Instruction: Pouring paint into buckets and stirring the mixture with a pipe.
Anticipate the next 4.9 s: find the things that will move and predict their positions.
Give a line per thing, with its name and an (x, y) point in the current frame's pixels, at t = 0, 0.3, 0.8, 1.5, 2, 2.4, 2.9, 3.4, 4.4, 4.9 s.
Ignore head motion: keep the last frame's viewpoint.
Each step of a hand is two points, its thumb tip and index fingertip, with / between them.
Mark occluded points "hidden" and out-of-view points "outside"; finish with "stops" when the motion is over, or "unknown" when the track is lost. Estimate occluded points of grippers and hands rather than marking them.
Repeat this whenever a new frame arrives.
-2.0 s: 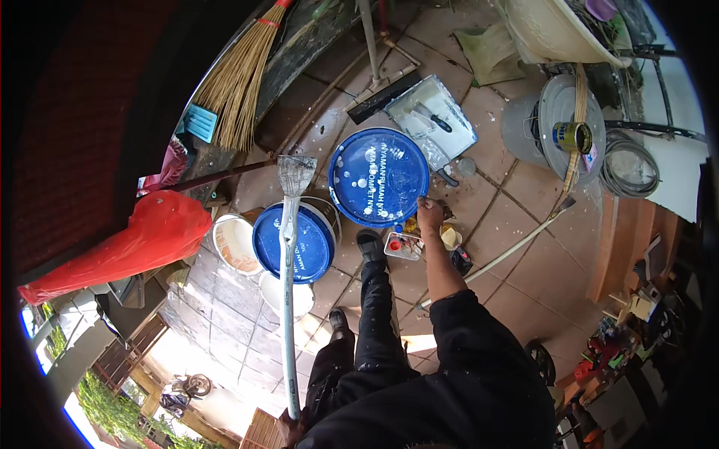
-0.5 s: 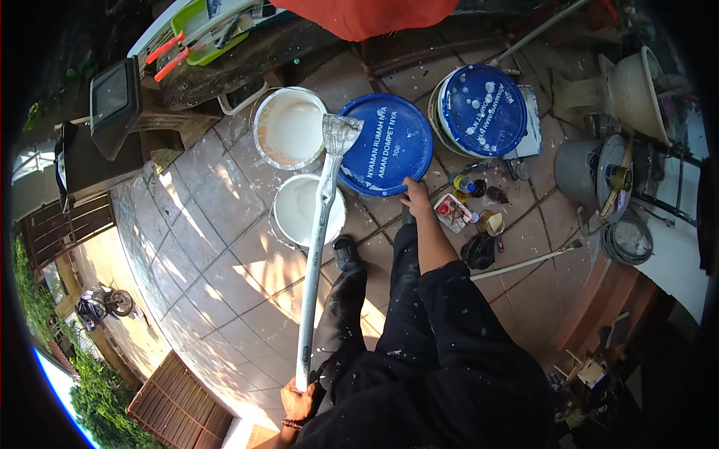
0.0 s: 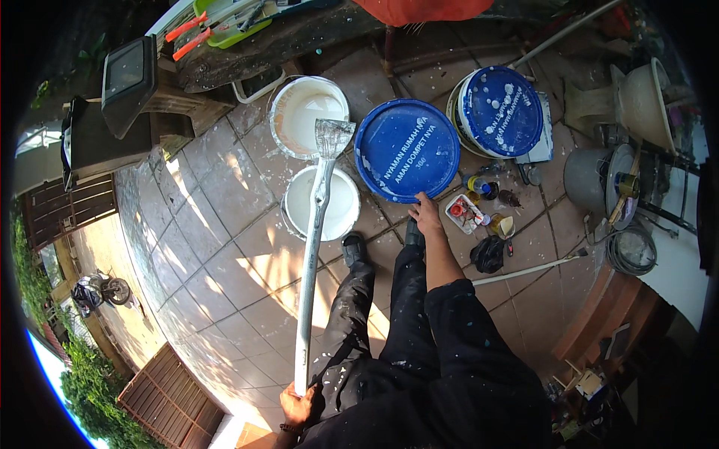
paintbrush on a long white pipe: (311, 253) (350, 246) (487, 237) (526, 257) (357, 243) (311, 261) (309, 261) (348, 262) (357, 267) (360, 260)
clean blue lid with white lettering: (407, 150) (407, 157) (407, 157) (407, 157) (415, 152) (412, 155) (467, 130) (516, 116) stops
clear plastic measuring cup: hidden hidden hidden hidden hidden hidden (407, 140) (407, 140) (406, 144) (441, 158)
left hand: (315, 387)/(310, 385) (333, 382)/(323, 384) (397, 378)/(393, 359) (408, 384)/(400, 367) (329, 386)/(322, 385) (324, 394)/(318, 397) (326, 392)/(323, 391) (347, 395)/(341, 395) (378, 399)/(370, 397) (374, 393)/(367, 394)
right hand: (417, 192)/(417, 191) (418, 203)/(415, 205) (378, 289)/(386, 280) (399, 284)/(405, 276) (434, 188)/(435, 196) (434, 190)/(433, 195) (474, 179)/(472, 177) (513, 151)/(513, 156) (424, 138)/(430, 141) (461, 168)/(463, 171)

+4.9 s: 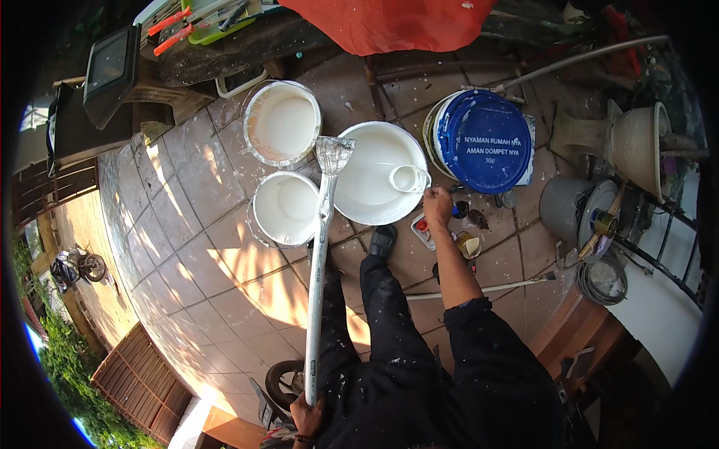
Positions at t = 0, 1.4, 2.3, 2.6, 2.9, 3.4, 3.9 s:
paintbrush on a long white pipe: (317, 272) (325, 278) (318, 276) (278, 274) (253, 271) (263, 275) (275, 274)
clear plastic measuring cup: (406, 178) (399, 187) (376, 194) (347, 198) (291, 213) (291, 202) (295, 206)
left hand: (322, 397)/(316, 397) (329, 394)/(319, 391) (316, 387)/(311, 386) (294, 384)/(292, 387) (280, 383)/(277, 391) (277, 384)/(276, 389) (286, 387)/(287, 390)
right hand: (427, 189)/(428, 192) (415, 204)/(420, 204) (402, 195)/(407, 196) (389, 211)/(391, 213) (335, 221)/(339, 222) (310, 205)/(315, 204) (314, 206)/(319, 206)

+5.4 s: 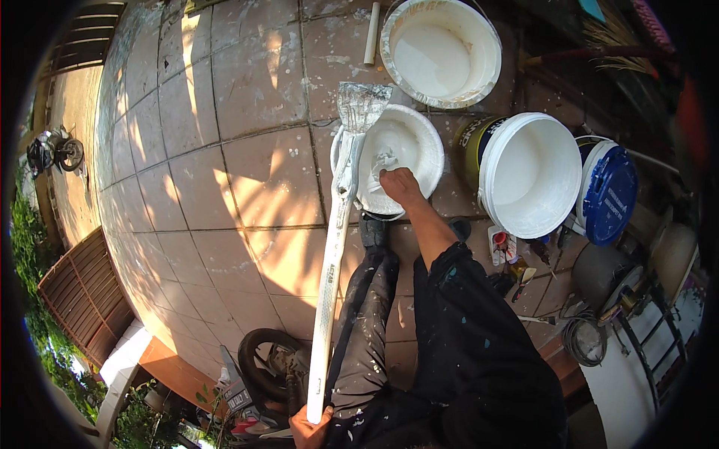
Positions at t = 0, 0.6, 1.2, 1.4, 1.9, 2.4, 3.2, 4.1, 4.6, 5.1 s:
paintbrush on a long white pipe: (334, 249) (340, 259) (348, 264) (343, 263) (339, 260) (346, 259) (327, 252) (402, 274) (443, 385) outside
clear plastic measuring cup: (384, 164) (393, 150) (406, 158) (400, 160) (395, 163) stops
left hand: (331, 411)/(325, 415) (332, 410)/(330, 413) (336, 406)/(332, 409) (334, 406)/(329, 410) (329, 401)/(323, 405) (328, 400)/(321, 402) (318, 401)/(310, 404) (322, 421)/(305, 422) outside outside
right hand: (388, 177)/(388, 180) (398, 173)/(403, 172) (417, 177)/(417, 182) (409, 179)/(410, 183) (401, 179)/(403, 185) (398, 175)/(399, 181) (422, 278)/(430, 266) (440, 343)/(449, 329) (486, 352)/(490, 344) (473, 438)/outside

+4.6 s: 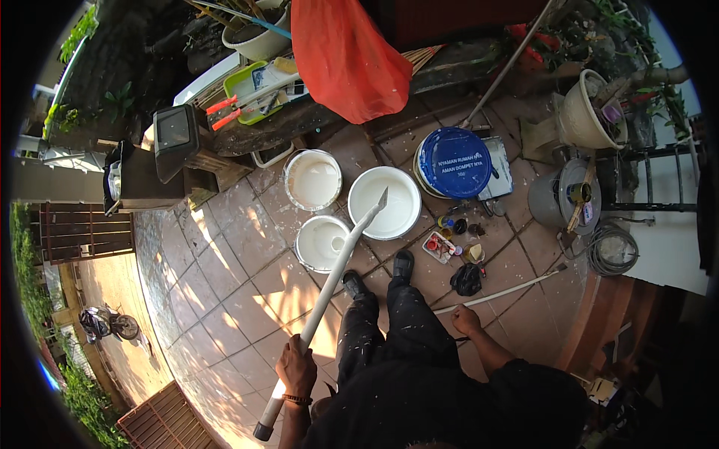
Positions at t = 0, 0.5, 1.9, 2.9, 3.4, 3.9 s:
paintbrush on a long white pipe: (324, 297) (315, 330) (222, 375) (221, 269) (227, 267) (232, 266)
left hand: (309, 352)/(300, 340) (302, 371)/(293, 351) (161, 444)/(181, 441) (140, 341)/(147, 342) unknown
right hand: (452, 316)/(454, 310) (344, 316)/(330, 294) (248, 352)/(229, 339) (355, 258)/(356, 256) stops

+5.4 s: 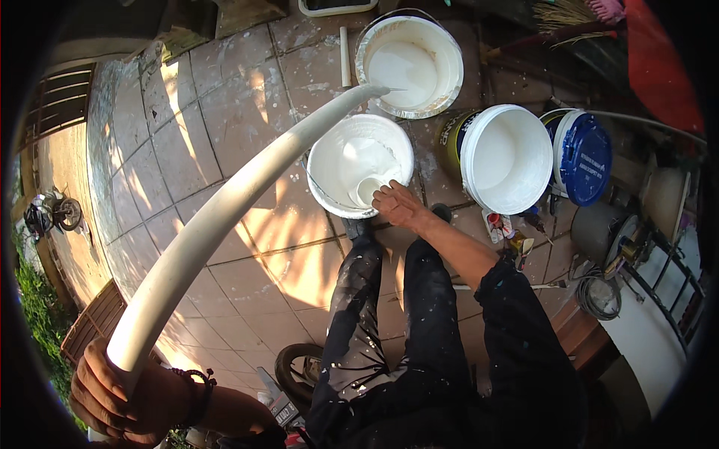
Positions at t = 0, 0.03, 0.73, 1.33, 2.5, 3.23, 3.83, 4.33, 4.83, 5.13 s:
paintbrush on a long white pipe: (222, 211) (218, 212) (197, 231) (222, 296) (276, 350) (297, 353) (312, 355) (353, 404) (368, 399) (405, 390)
clear plastic measuring cup: (370, 192) (368, 195) (441, 255) (513, 231) (518, 147) (515, 146) (529, 163) (536, 167) (566, 198) (568, 227)
small paint-coated bucket with wire handle: (361, 165) (359, 168) (474, 232) (568, 208) (544, 117) (538, 117) (555, 131) (569, 136) (606, 176) (602, 213)
right hand: (382, 203)/(379, 204) (382, 209)/(380, 210) (465, 286)/(459, 287) (540, 264)/(533, 262) (556, 160)/(542, 158) (555, 156)/(542, 153) (559, 179)/(550, 177) (572, 189)/(565, 188) (598, 222)/(592, 217) (593, 245)/(589, 240)

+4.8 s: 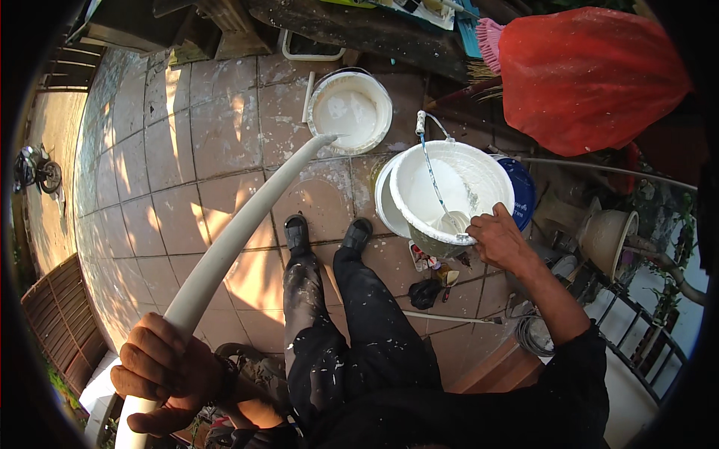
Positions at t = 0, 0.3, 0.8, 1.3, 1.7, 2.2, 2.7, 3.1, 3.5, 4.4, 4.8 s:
paintbrush on a long white pipe: (228, 245) (241, 245) (261, 249) (268, 255) (261, 264) (265, 257) (255, 253) (203, 242) (194, 222) (242, 193) (242, 188)
clear plastic measuring cup: (454, 223) (460, 249) (455, 263) (455, 262) (455, 261) (455, 259) (444, 259) (378, 264) (331, 236) (330, 224) (329, 225)
small paint-coated bucket with wire handle: (452, 194) (457, 226) (450, 248) (451, 251) (446, 247) (449, 233) (441, 230) (371, 234) (323, 212) (333, 215) (332, 217)
left hand: (133, 426)/(162, 395) (141, 428)/(169, 395) (160, 438)/(184, 402) (169, 441)/(193, 408) (173, 442)/(196, 407) (163, 436)/(189, 403) (145, 423)/(174, 396) (120, 426)/(142, 393) (93, 388)/(119, 359) (162, 274)/(163, 280) (163, 269)/(168, 270)
right hand: (480, 243)/(473, 238) (482, 264)/(477, 260) (474, 272)/(466, 270) (469, 273)/(466, 267) (462, 265)/(459, 259) (464, 277)/(465, 278) (464, 285)/(461, 284) (395, 290)/(395, 289) (339, 252)/(338, 251) (335, 231)/(339, 226) (341, 231)/(342, 232)

